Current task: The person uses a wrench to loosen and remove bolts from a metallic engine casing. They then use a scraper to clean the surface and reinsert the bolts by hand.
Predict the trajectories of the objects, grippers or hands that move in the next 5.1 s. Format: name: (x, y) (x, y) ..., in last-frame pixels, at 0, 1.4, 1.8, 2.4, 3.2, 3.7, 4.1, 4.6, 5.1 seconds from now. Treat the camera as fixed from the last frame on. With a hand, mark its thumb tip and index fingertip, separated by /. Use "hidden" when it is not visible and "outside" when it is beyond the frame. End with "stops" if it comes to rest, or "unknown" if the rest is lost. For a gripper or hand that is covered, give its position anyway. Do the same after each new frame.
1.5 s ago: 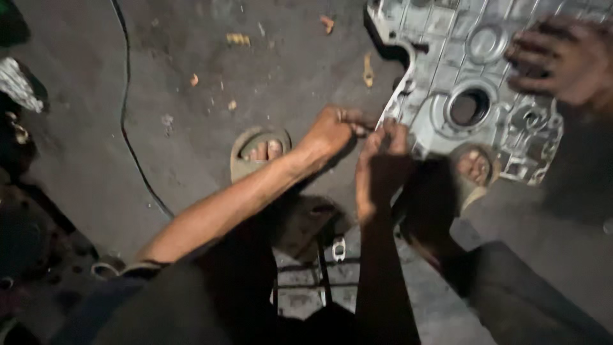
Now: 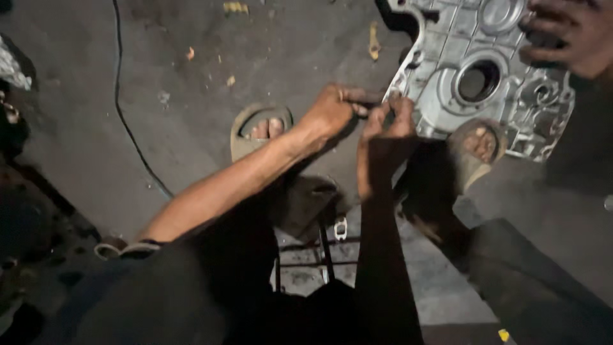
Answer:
flat dark metal scraper blade: (374, 103) (372, 106) (368, 125) (370, 119) stops
left hand: (359, 121)/(377, 112) (352, 115)/(370, 116) (353, 102)/(369, 105) (352, 116)/(374, 108) (351, 119)/(376, 110) (355, 117)/(377, 105) (354, 114)/(379, 104) (359, 122)/(377, 110) (360, 128)/(377, 116)
right hand: (381, 119)/(389, 109) (387, 110)/(391, 107) (388, 114)/(395, 103) (393, 119)/(398, 109) (378, 131)/(381, 125) (371, 132)/(375, 131) (367, 132)/(377, 136) (374, 138)/(379, 141) (371, 148)/(378, 149)

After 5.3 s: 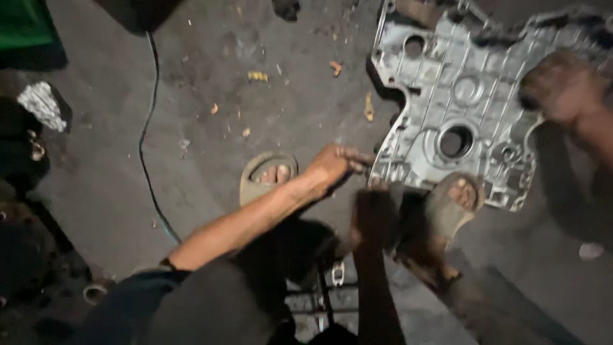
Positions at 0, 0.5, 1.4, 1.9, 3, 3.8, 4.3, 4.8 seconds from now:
flat dark metal scraper blade: (362, 164) (362, 165) (362, 166) (361, 167) (308, 105) (249, 97) (351, 87) (380, 110)
silver open-ended wrench: hidden hidden hidden hidden outside outside (557, 111) (502, 189)
left hand: (352, 153)/(370, 148) (354, 164)/(368, 157) (356, 159)/(373, 151) (350, 162)/(366, 159) (289, 127)/(292, 109) (264, 113)/(256, 107) (365, 110)/(362, 102) (388, 131)/(388, 113)
right hand: (368, 176)/(374, 178) (370, 185)/(372, 188) (367, 185)/(376, 183) (369, 185)/(374, 179) outside unknown

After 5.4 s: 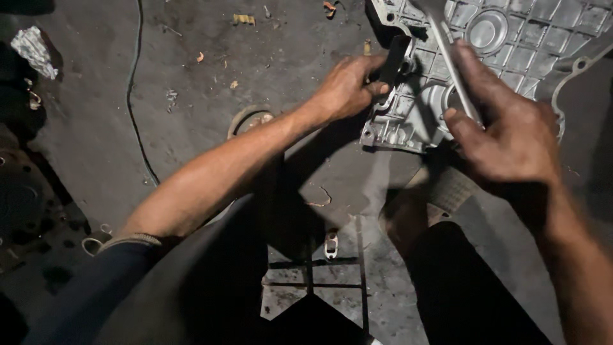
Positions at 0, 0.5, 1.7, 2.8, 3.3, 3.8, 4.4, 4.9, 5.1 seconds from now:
flat dark metal scraper blade: (392, 65) (395, 67) (378, 75) (383, 89) (381, 86) (382, 89) (376, 94) (376, 96) (369, 100)
silver open-ended wrench: (458, 81) (466, 90) (451, 102) (441, 120) (441, 118) (442, 121) (440, 118) (448, 116) (436, 127)
left hand: (387, 88)/(393, 58) (389, 90)/(395, 63) (381, 92)/(384, 69) (382, 95)/(386, 71) (377, 98)/(377, 78) (382, 97)/(386, 74) (376, 102)/(381, 82) (379, 106)/(386, 85) (375, 107)/(380, 85)
right hand: (453, 116)/(466, 58) (462, 113)/(466, 60) (445, 120)/(447, 86) (447, 140)/(445, 104) (447, 147)/(443, 109) (446, 143)/(442, 105) (438, 153)/(434, 125) (435, 156)/(434, 122) (440, 147)/(443, 114)

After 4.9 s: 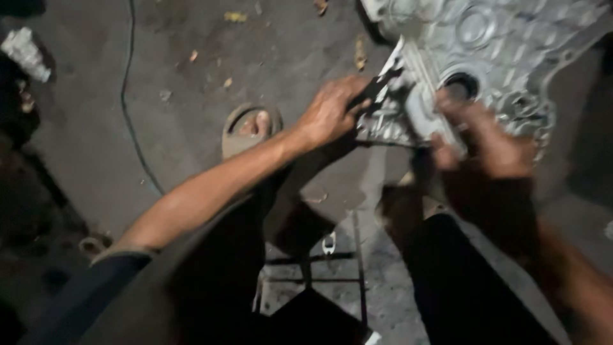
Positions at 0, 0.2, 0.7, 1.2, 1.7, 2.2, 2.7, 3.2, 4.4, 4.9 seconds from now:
flat dark metal scraper blade: (370, 92) (363, 96) (369, 89) (370, 86) (356, 70) (353, 76) (343, 80) (350, 80) (351, 93) (361, 85)
silver open-ended wrench: (436, 107) (423, 117) (419, 108) (424, 97) (478, 56) (457, 75) (451, 73) (438, 82) (397, 100) (408, 95)
left hand: (373, 102)/(379, 81) (369, 103)/(374, 81) (374, 98)/(375, 80) (368, 99)/(370, 80) (366, 93)/(366, 69) (362, 96)/(358, 88) (360, 97)/(351, 95) (362, 93)/(354, 90) (362, 100)/(349, 99) (368, 95)/(360, 88)
right hand: (427, 149)/(425, 115) (432, 139)/(434, 107) (435, 130)/(434, 95) (436, 115)/(438, 82) (471, 97)/(481, 58) (438, 105)/(450, 73) (449, 119)/(455, 86) (439, 119)/(443, 87) (418, 133)/(402, 97) (426, 132)/(412, 100)

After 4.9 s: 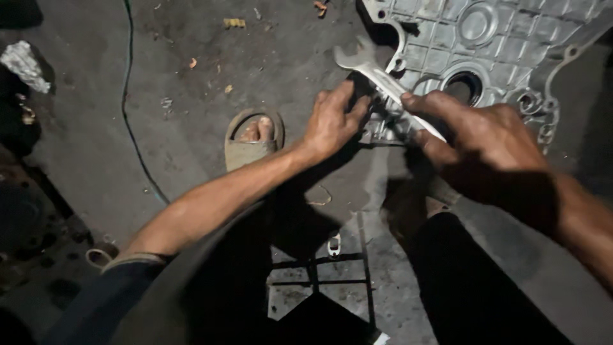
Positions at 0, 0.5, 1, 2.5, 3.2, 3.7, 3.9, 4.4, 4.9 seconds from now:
flat dark metal scraper blade: (358, 92) (355, 96) (362, 96) (378, 77) (380, 78) (385, 84) (385, 89) (378, 90) (375, 84)
silver open-ended wrench: (406, 103) (399, 104) (402, 104) (434, 89) (445, 73) (437, 78) (433, 83) (426, 80) (424, 95)
left hand: (365, 102)/(356, 95) (368, 101)/(363, 93) (367, 105)/(361, 100) (373, 98)/(379, 68) (371, 98)/(377, 71) (369, 106)/(387, 76) (364, 105)/(389, 76) (358, 106)/(381, 78) (374, 100)/(383, 79)
right hand: (425, 140)/(411, 109) (424, 138)/(407, 108) (417, 139)/(405, 110) (436, 116)/(431, 80) (434, 106)/(431, 71) (423, 115)/(418, 80) (437, 111)/(432, 74) (414, 132)/(405, 103) (427, 123)/(426, 90)

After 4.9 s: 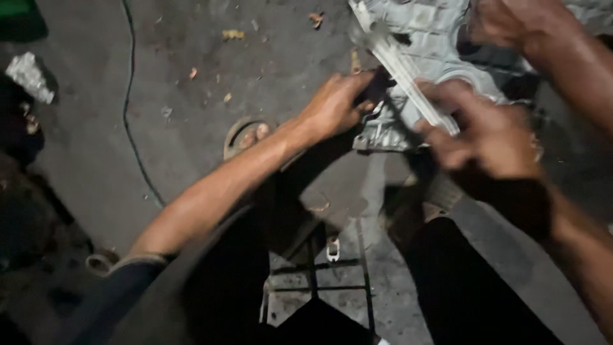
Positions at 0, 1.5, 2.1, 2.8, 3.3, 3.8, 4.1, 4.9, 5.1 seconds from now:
flat dark metal scraper blade: (374, 88) (370, 77) (370, 83) (376, 81) (379, 81) (374, 85) (379, 86) (364, 80) (369, 82)
silver open-ended wrench: (421, 98) (445, 88) (428, 81) (423, 67) (423, 68) (420, 69) (425, 66) (425, 56) (417, 63)
left hand: (374, 103)/(382, 83) (370, 96)/(369, 87) (373, 96)/(375, 81) (370, 97)/(370, 86) (374, 98)/(372, 85) (370, 102)/(367, 91) (372, 104)/(371, 88) (366, 99)/(366, 84) (369, 100)/(369, 89)
right hand: (425, 125)/(423, 93) (447, 88)/(444, 70) (414, 85)/(406, 37) (436, 75)/(395, 27) (437, 76)/(394, 31) (431, 77)/(389, 36) (431, 82)/(386, 40) (436, 71)/(406, 21) (424, 74)/(390, 31)

